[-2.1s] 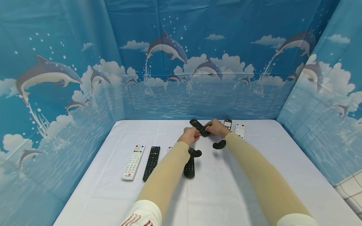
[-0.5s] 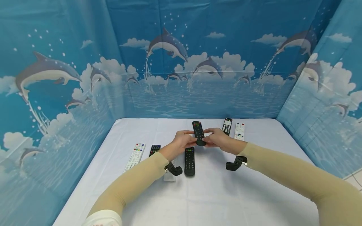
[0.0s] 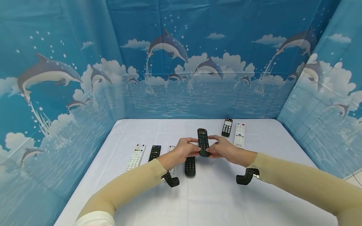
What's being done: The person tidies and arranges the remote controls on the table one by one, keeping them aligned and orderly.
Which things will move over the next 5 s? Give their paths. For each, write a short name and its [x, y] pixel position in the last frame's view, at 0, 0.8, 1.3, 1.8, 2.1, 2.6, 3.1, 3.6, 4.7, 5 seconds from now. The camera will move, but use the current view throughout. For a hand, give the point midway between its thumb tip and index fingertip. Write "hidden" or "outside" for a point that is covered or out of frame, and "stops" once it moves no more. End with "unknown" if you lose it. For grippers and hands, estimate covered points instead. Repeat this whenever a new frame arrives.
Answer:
black remote control: [204, 143] [207, 159] [207, 161] [206, 161] [208, 163] stops
left hand: [206, 144] [205, 151] [204, 151] [204, 151] [204, 150] [211, 135] [222, 121] [225, 123] stops
right hand: [213, 144] [217, 160] [218, 162] [217, 162] [219, 161] [228, 143] [246, 128] [248, 126] [245, 129] [239, 126]

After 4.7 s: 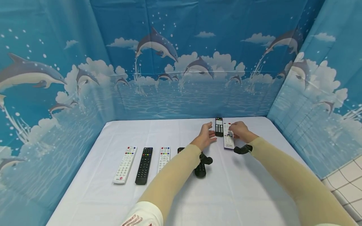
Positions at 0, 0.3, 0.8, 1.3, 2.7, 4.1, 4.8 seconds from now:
black remote with white buttons: [219, 127] [219, 127] [219, 127] [216, 128] [213, 129] [215, 158] [214, 160]
left hand: [218, 124] [217, 124] [217, 124] [217, 125] [217, 132] [215, 149] [214, 151]
right hand: [236, 128] [231, 125] [229, 122] [229, 124] [222, 129] [225, 158] [225, 159]

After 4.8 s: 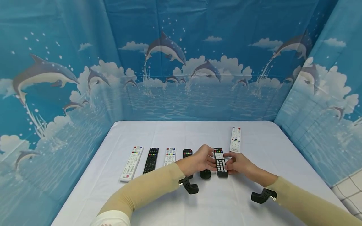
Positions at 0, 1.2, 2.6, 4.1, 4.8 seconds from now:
left hand: [219, 153] [226, 138] [236, 139] [239, 136] [240, 147]
right hand: [230, 162] [237, 140] [254, 142] [248, 138] [250, 148]

